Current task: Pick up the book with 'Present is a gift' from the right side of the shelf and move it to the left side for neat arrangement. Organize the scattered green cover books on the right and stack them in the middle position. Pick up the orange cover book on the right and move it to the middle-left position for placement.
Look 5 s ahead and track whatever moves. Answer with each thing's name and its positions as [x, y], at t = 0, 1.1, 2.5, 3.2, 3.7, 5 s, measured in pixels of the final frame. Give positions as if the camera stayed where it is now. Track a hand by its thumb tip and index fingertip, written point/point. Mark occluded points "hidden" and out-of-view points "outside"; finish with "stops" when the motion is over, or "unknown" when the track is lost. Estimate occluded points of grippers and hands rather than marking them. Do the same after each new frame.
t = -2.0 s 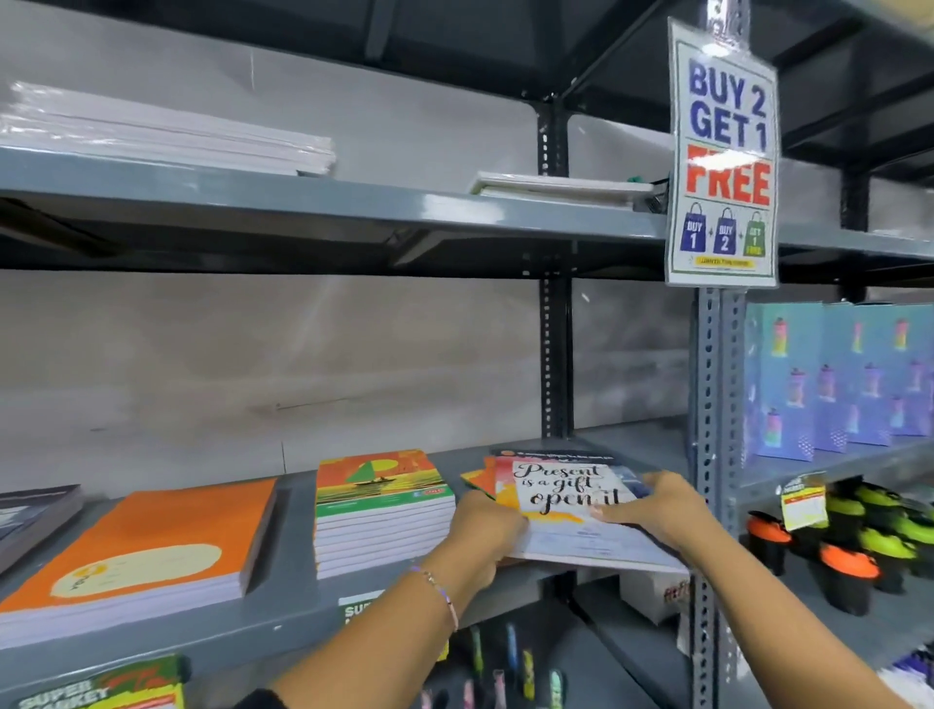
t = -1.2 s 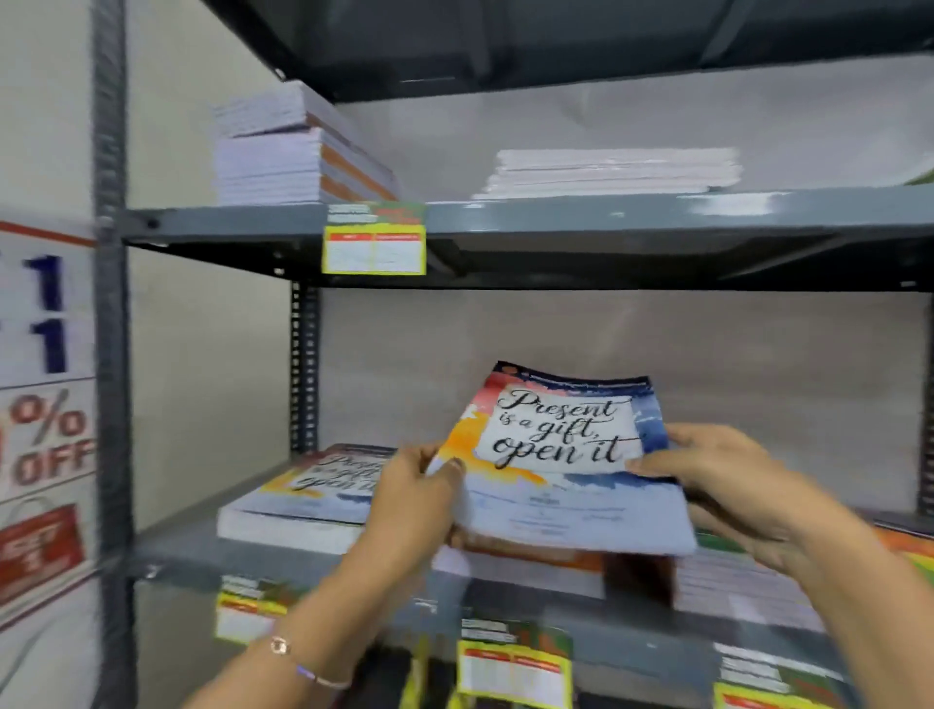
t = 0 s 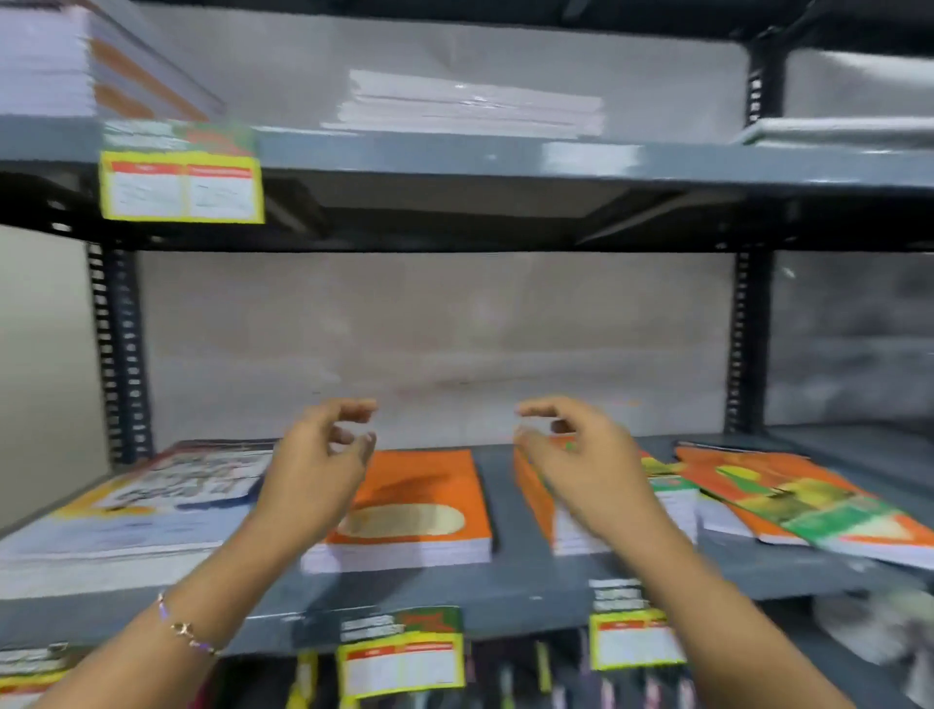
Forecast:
green and orange sailboat notebook: [795, 497] [823, 498] [593, 461] stops
orange notebook with oval label: [744, 504] [744, 504] [744, 504] [713, 492] [681, 481] [398, 494]
'Present is a gift' notebook: [715, 504] [715, 504] [715, 504] [715, 504] [715, 504] [803, 499]
left hand: [370, 438]/[385, 411] [799, 665]/[744, 599] [728, 643]/[691, 577] unknown
right hand: [515, 432]/[511, 417] [788, 486]/[819, 474] [656, 427]/[661, 463] unknown

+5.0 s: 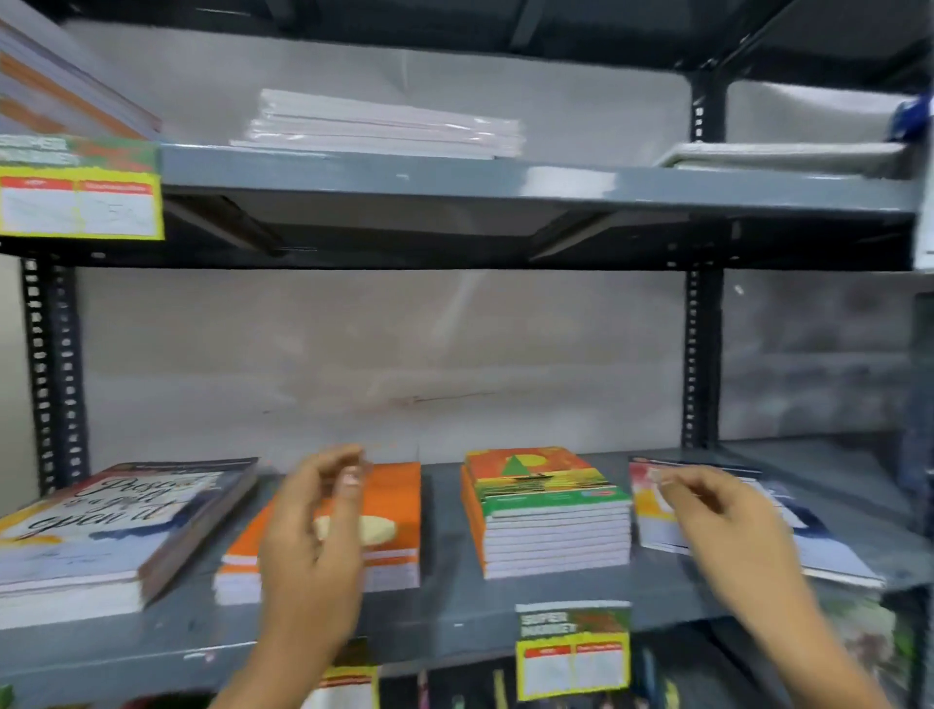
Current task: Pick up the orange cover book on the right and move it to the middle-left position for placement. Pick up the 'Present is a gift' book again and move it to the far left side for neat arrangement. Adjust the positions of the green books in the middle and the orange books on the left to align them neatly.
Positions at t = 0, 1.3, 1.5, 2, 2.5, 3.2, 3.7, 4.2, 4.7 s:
'Present is a gift' notebook: [744, 515] [498, 418] [262, 449] [116, 521] [104, 518] stops
left hand: [356, 469]/[371, 449] [420, 461]/[433, 466] [129, 492]/[137, 507] outside [449, 521]/[458, 497] [505, 521]/[496, 490] [503, 521]/[490, 494] [495, 529]/[487, 505] [360, 531]/[352, 507]
right hand: [658, 482]/[648, 478] [589, 440]/[574, 429] [322, 500]/[328, 465] [167, 570]/[183, 532] [628, 481]/[623, 477] [604, 518]/[595, 480] [607, 522]/[595, 479] [607, 516]/[594, 475] [626, 502]/[614, 482]

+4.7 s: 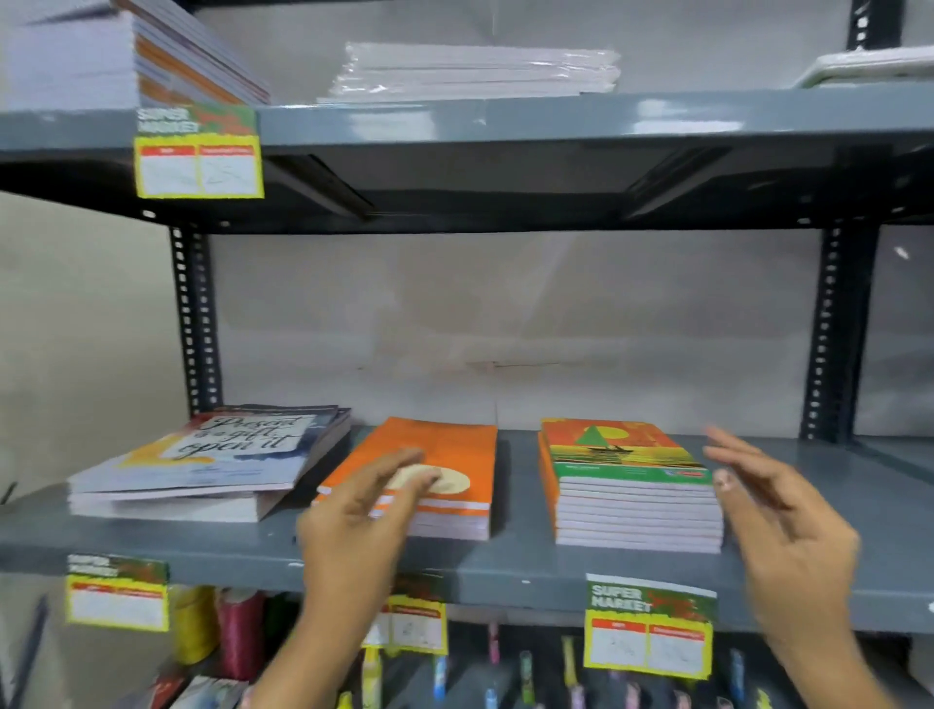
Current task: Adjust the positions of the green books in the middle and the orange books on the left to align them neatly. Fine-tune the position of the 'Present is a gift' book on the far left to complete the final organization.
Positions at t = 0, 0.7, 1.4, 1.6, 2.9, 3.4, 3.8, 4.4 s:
orange notebook with oval label: [423, 459] [414, 463] [401, 464] stops
left hand: [431, 478]/[424, 454] [335, 510]/[343, 483] [309, 510]/[309, 466] [137, 496]/[116, 445] [73, 480]/[78, 467] [73, 483]/[77, 464] [75, 484]/[79, 465] [90, 495]/[89, 479]
right hand: [717, 482]/[704, 460] [436, 517]/[439, 482] [423, 502]/[419, 492] [327, 487]/[322, 469] [205, 488]/[224, 463] [206, 482]/[251, 450] [211, 483]/[256, 440] [209, 502]/[248, 451]

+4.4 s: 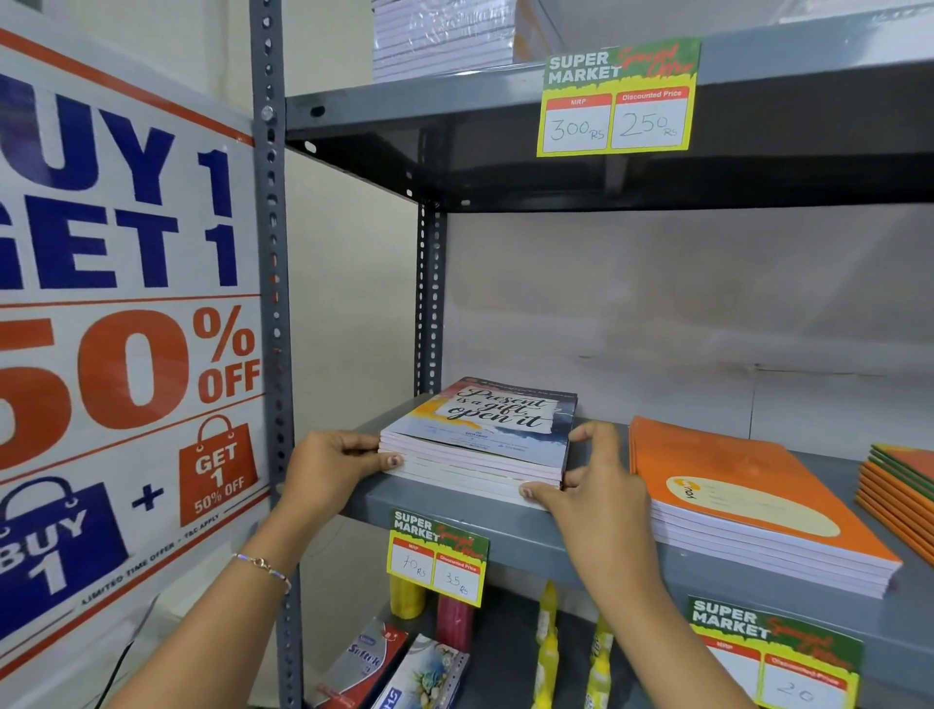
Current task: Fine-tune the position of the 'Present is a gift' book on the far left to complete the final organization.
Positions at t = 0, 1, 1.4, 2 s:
left hand: [399, 456]/[391, 440] [406, 459]/[388, 410] [397, 441]/[407, 423] [399, 428]/[410, 426]
right hand: [524, 485]/[567, 438] [523, 482]/[548, 451] [532, 471]/[547, 459] [536, 462]/[546, 466]

